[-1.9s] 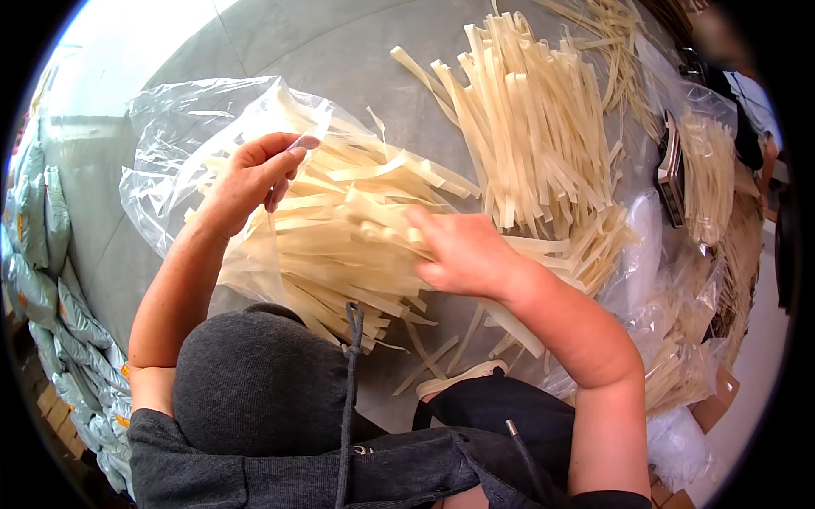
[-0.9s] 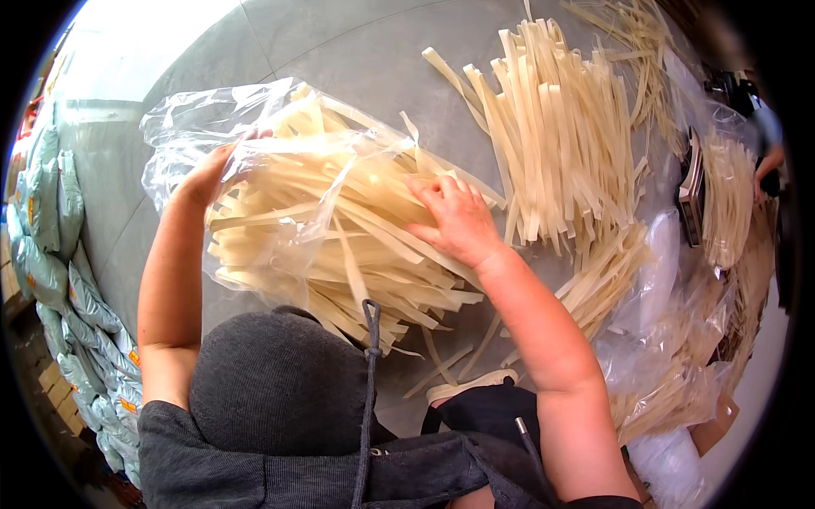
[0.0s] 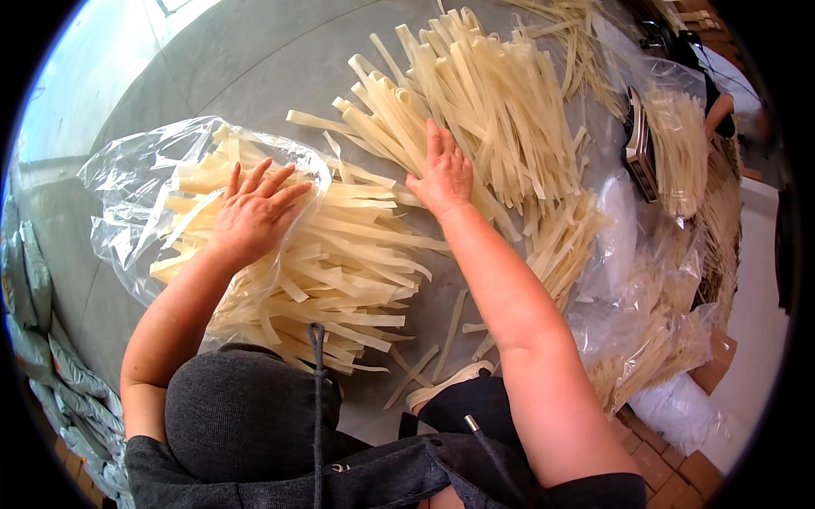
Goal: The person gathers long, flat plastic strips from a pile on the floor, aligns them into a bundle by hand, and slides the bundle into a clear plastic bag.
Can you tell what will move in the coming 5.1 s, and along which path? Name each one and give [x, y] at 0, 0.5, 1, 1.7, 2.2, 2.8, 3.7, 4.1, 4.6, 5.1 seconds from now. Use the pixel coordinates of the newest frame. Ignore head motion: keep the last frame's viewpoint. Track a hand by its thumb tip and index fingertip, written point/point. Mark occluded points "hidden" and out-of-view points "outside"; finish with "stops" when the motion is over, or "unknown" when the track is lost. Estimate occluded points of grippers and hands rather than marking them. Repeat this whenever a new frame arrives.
clear plastic bag of strips: [201, 204] [201, 204] [201, 204] [180, 219] [175, 224] [186, 223] [171, 236] [161, 245] [201, 222] [194, 226]
bundle of cream plastic strips: [427, 150] [422, 154] [423, 156] [436, 277] [372, 234] [406, 237] [356, 266] [283, 273] [281, 282] hidden
left hand: [295, 210]/[305, 186] [292, 206]/[300, 183] [292, 258]/[291, 207] [255, 184]/[261, 185] [248, 266]/[248, 249] [236, 287]/[234, 274] [196, 324]/[195, 304] [248, 332]/[247, 295] [159, 220]/[173, 218] [278, 180]/[277, 146]
right hand: [409, 179]/[434, 124] [411, 174]/[430, 127] [417, 175]/[434, 129] [452, 299]/[458, 227] [388, 255]/[385, 188] [420, 258]/[427, 196] [382, 295]/[392, 235] [277, 323]/[262, 257] [286, 329]/[289, 253] [401, 151]/[431, 171]

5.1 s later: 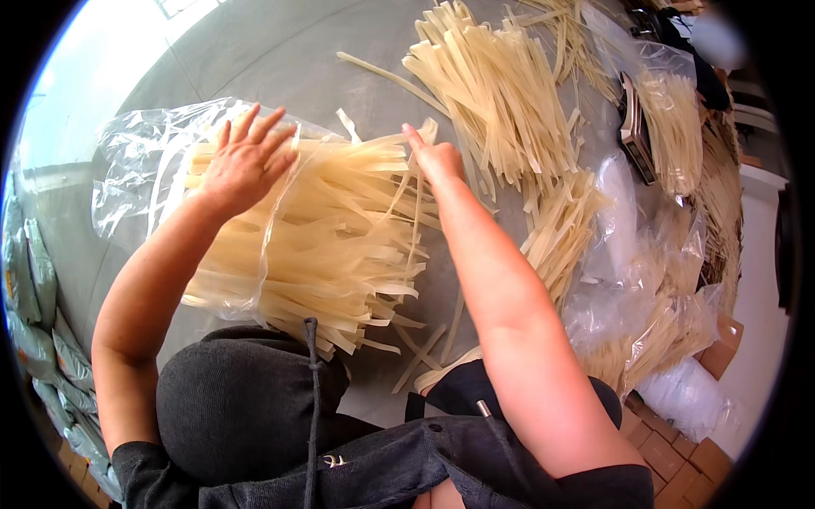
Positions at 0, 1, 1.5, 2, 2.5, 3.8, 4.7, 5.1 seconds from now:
clear plastic bag of strips: [206, 197] [206, 197] [206, 197] [206, 197] [206, 197] [187, 202] [192, 178] [192, 178]
small bunch of cream plastic strips: [415, 191] [528, 200] [476, 240] [459, 251] [474, 269] [385, 223] hidden hidden
left hand: [289, 155]/[289, 125] [282, 193]/[296, 160] [285, 188]/[299, 155] [285, 189]/[298, 154] [364, 213]/[371, 194] [254, 189]/[257, 184] [268, 184]/[274, 145] [492, 239]/[488, 222]
right hand: [405, 133]/[433, 154] [537, 98]/[526, 81] [472, 229]/[485, 217] [450, 236]/[457, 227] [463, 280]/[452, 263] [370, 227]/[350, 205] [548, 238]/[558, 222] [561, 259]/[565, 256]

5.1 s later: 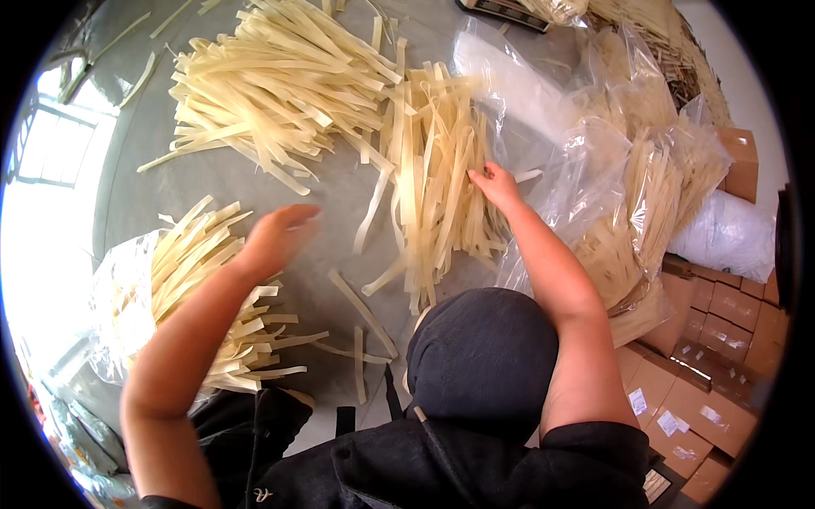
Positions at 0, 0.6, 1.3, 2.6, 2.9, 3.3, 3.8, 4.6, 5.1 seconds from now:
thick bundle of cream plastic strips: [436, 178] [410, 215] [403, 223] [409, 282] [410, 253] [328, 231] [335, 285] [317, 258] [314, 246]
left hand: [315, 227]/[314, 209] [394, 237]/[378, 209] [404, 238]/[360, 206] [434, 294]/[413, 273] [440, 258]/[420, 233] [358, 218]/[342, 192] [359, 282]/[361, 251] [312, 242]/[334, 199] [313, 221]/[329, 205]
right hand: [468, 174]/[481, 165] [413, 227]/[434, 197] [410, 225]/[418, 213] [415, 279]/[395, 257] [414, 231]/[397, 209] [350, 197]/[331, 197] [451, 53]/[437, 72] [330, 165]/[314, 183] [319, 200]/[319, 193]

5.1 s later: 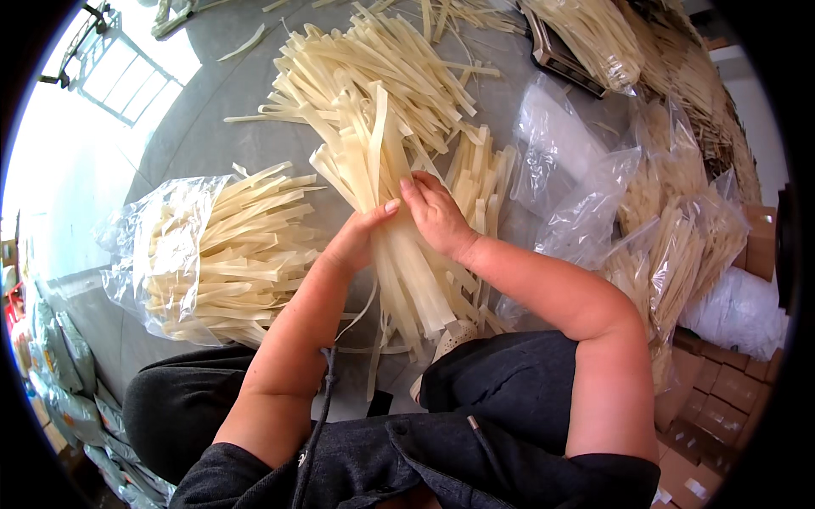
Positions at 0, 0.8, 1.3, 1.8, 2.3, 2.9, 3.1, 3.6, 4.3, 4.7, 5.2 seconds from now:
clear plastic bag of strips: [166, 258] [166, 258] [166, 258] [166, 258] [166, 258] [158, 259] [164, 261] [146, 266] [144, 253] [164, 258] [168, 236]
thick bundle of cream plastic strips: [392, 214] [418, 260] [416, 254] [416, 235] [390, 148] [328, 174] [292, 212] [241, 229] [212, 218] [241, 213] hidden
single cream plastic strip: hidden hidden hidden hidden hidden hidden hidden hidden hidden [308, 221] [291, 220]
left hand: [390, 201]/[402, 197] [429, 260]/[444, 246] [434, 255]/[446, 247] [435, 225]/[433, 210] [413, 118]/[398, 114] [222, 237]/[206, 214] [199, 235]/[203, 230] [155, 242]/[159, 233] [186, 226]/[181, 201] [194, 233]/[195, 218] [216, 210]/[210, 180]
right hand: [402, 184]/[397, 183] [456, 120]/[425, 137] [426, 134]/[423, 106] [442, 117]/[451, 100] [373, 179]/[384, 121] [307, 187]/[306, 134] [279, 232]/[283, 174] [242, 242]/[229, 214] [197, 238]/[192, 202] [323, 174]/[349, 181] [326, 226]/[333, 209]

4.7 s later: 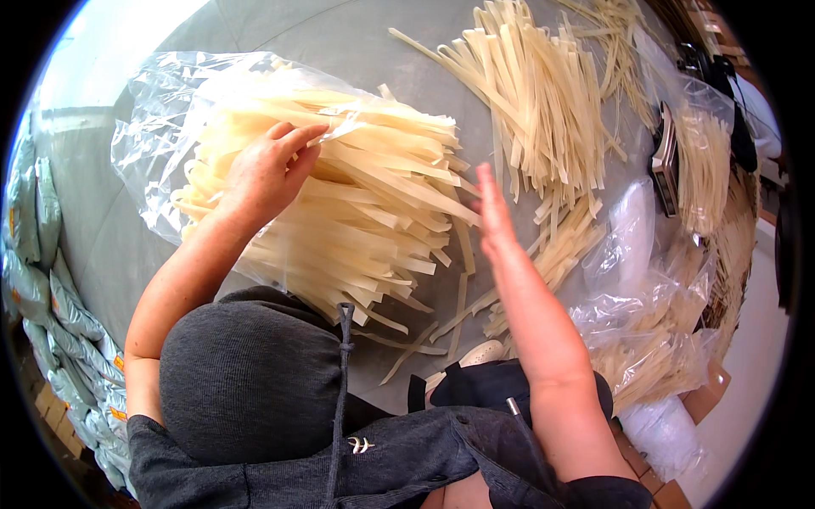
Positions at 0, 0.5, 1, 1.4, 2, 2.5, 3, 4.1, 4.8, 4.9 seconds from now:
clear plastic bag of strips: [229, 153] [250, 127] [250, 127] [250, 127] [250, 127] [250, 127] [250, 127] [214, 160] [196, 166] [196, 166]
bundle of cream plastic strips: [558, 255] [558, 255] [558, 255] [558, 255] [560, 266] [558, 286] [572, 295] [494, 240] [432, 204] [430, 202]
single cream plastic strip: [427, 193] [408, 182] [555, 269] hidden hidden hidden hidden hidden hidden hidden
left hand: [312, 151]/[321, 131] [360, 140]/[373, 98] [323, 146]/[342, 110] [430, 163]/[453, 147] [405, 179]/[433, 165] [407, 180]/[432, 173] [436, 180]/[461, 177] [288, 182]/[279, 169] [288, 174]/[283, 172] [286, 173]/[283, 170]
right hand: [483, 167]/[483, 177] [443, 210]/[452, 193] [539, 302]/[540, 298] [527, 249]/[563, 274] [510, 242]/[558, 262] [535, 271]/[559, 276] [544, 285]/[558, 282] [455, 249]/[454, 180] [413, 215]/[412, 156] [411, 212]/[411, 155]

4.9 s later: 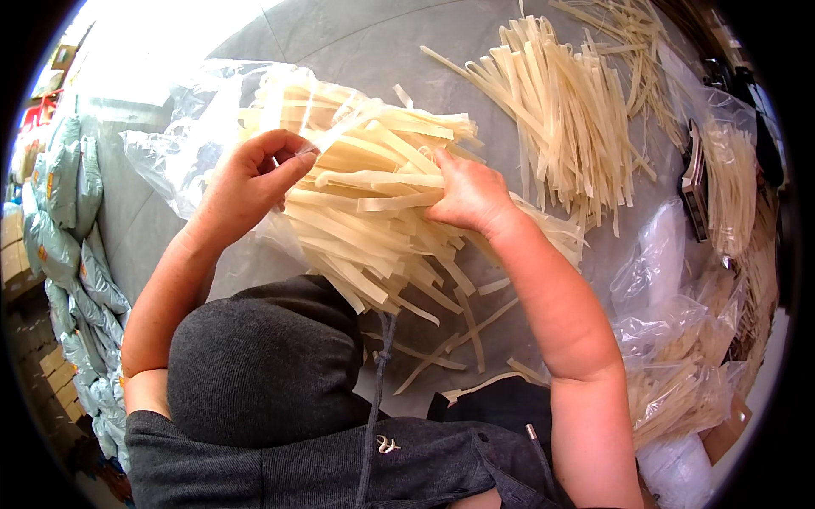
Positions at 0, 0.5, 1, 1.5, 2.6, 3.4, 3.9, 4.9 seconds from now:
bundle of cream plastic strips: [439, 188] [451, 202] [453, 194] [499, 207] [528, 222] [530, 231] [573, 210] [442, 172]
left hand: [313, 158]/[311, 158] [297, 143]/[301, 145] [294, 139]/[302, 126] [402, 152]/[401, 159] [396, 140]/[408, 149] [414, 168]/[405, 167] [456, 267]/[465, 254] [305, 159]/[313, 150]
right hand: [432, 213]/[435, 160] [451, 225]/[448, 182] [458, 214]/[454, 165] [493, 246]/[522, 204] [512, 249]/[546, 211] [526, 252]/[553, 214] [556, 241]/[592, 210] [436, 180]/[429, 134]

